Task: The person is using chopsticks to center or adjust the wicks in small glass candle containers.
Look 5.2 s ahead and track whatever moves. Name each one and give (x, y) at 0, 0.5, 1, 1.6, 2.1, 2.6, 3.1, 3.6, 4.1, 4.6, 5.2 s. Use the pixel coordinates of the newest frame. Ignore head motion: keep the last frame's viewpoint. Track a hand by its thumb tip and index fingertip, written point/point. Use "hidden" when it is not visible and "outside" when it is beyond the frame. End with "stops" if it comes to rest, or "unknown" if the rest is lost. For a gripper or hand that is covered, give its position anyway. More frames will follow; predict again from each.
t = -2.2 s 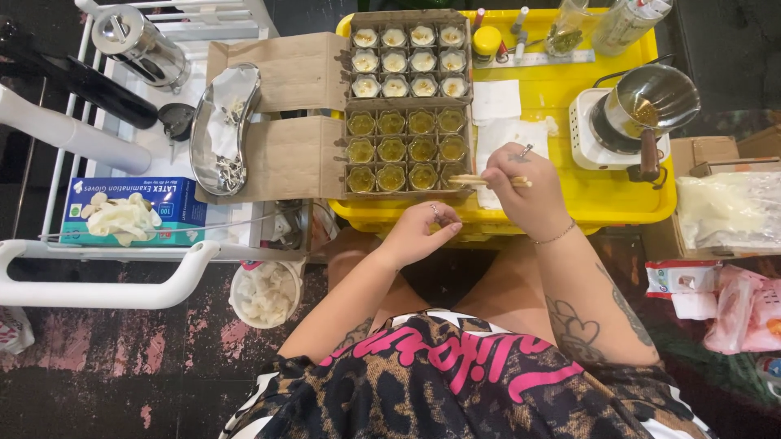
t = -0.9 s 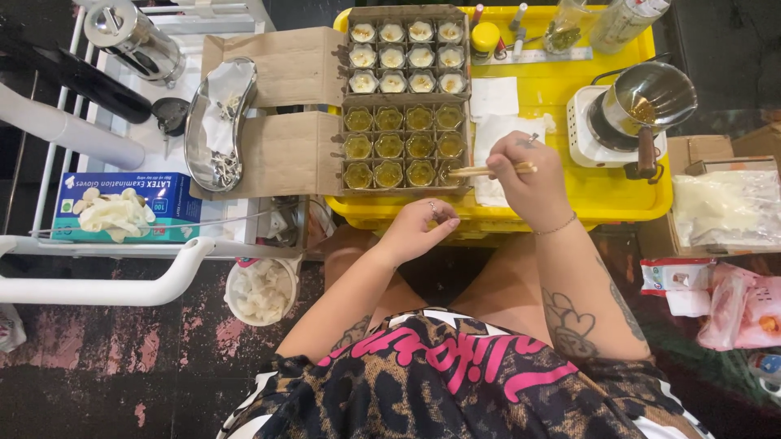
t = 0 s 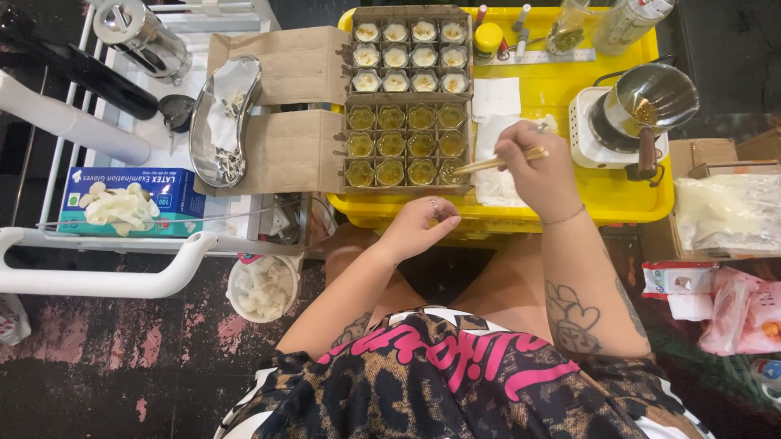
pair of wooden chopsticks: (498, 162) (501, 166) (497, 168) (504, 166) (511, 170) (525, 170) (516, 141) (495, 137) (502, 133) (491, 134) (499, 129)
right hand: (496, 142)/(498, 153) (502, 146)/(503, 156) (500, 150)/(502, 157) (506, 140)/(508, 150) (523, 149)/(522, 160) (549, 152)/(537, 160) (531, 113)/(527, 130) (496, 118)/(500, 129) (502, 109)/(504, 121) (493, 113)/(496, 123) (499, 106)/(502, 116)

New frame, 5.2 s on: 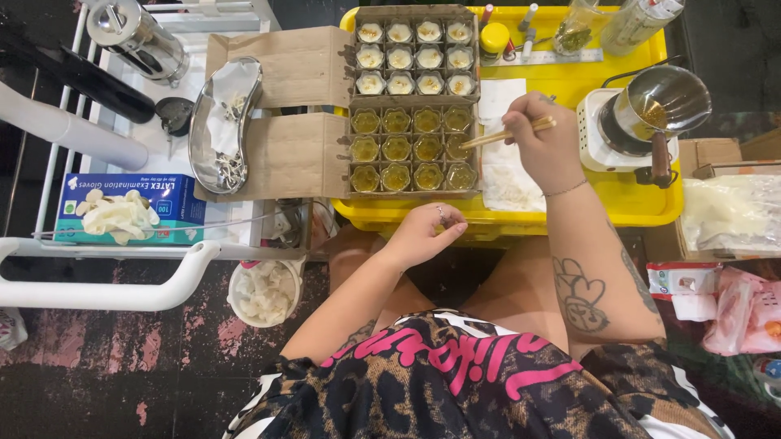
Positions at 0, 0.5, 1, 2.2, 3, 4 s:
pair of wooden chopsticks: (505, 134) (502, 141) (510, 137) (519, 144) (465, 141) (456, 142)
right hand: (506, 112)/(509, 121) (502, 119)/(506, 126) (509, 114)/(512, 120) (531, 122)/(527, 136) (456, 119)/(463, 126) (444, 126)/(453, 126)

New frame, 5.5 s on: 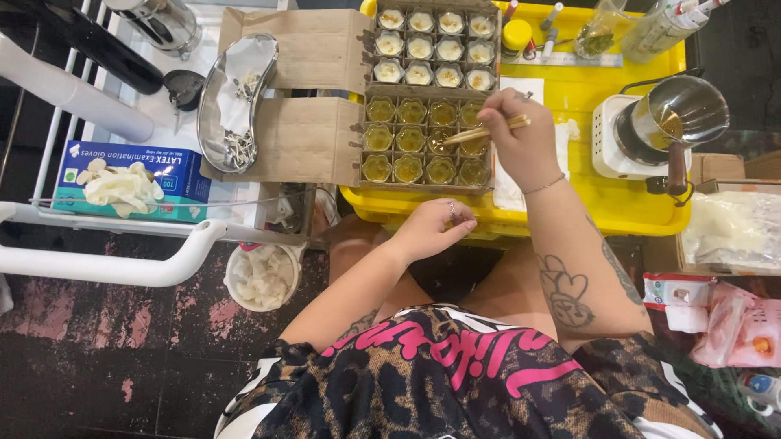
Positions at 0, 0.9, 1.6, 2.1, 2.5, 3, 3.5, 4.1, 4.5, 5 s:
pair of wooden chopsticks: (484, 132) (487, 132) (503, 144) (485, 164) (479, 163) (485, 159) (481, 158) (481, 165) (485, 164) (478, 164)
right hand: (479, 111)/(484, 117) (485, 107)/(488, 117) (516, 116)/(514, 132) (484, 143)/(488, 151) (475, 141)/(480, 149) (474, 137)/(481, 140) (472, 141)/(479, 143) (472, 152)/(477, 149) stops

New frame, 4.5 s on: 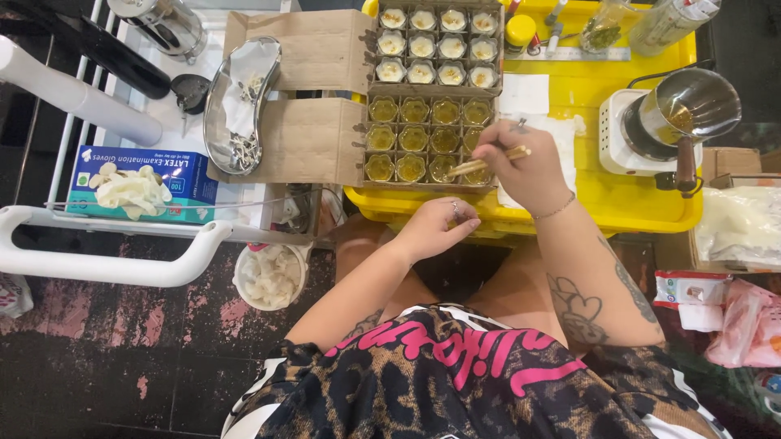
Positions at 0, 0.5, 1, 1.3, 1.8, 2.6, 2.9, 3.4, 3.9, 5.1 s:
pair of wooden chopsticks: (486, 162) (479, 162) (485, 167) (492, 161) (485, 160) (487, 158) (488, 157) (491, 155) (487, 156) (441, 158)
left hand: (475, 225)/(473, 219) (476, 224)/(474, 220) (474, 225)/(472, 220) (407, 199)/(402, 194) (392, 175)/(349, 156) (395, 182)/(358, 160) stops
right hand: (475, 150)/(481, 148) (472, 147)/(480, 149) (479, 152)/(485, 153) (489, 143)/(494, 151) (485, 139)/(490, 149) (484, 139)/(488, 146) (483, 138)/(488, 144) (484, 136)/(489, 142) (478, 140)/(486, 145) (432, 145)/(439, 146)

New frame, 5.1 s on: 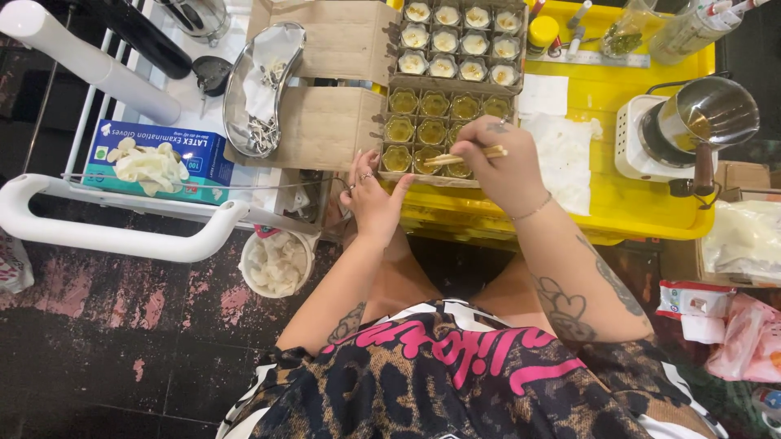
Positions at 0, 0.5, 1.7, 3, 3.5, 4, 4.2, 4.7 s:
pair of wooden chopsticks: (464, 156) (462, 161) (461, 156) (429, 155) (424, 150) stops
right hand: (456, 142)/(463, 144) (452, 149)/(458, 144) (452, 142)/(460, 141) (422, 144)/(430, 144) (411, 143)/(417, 139) (410, 141)/(412, 136) stops

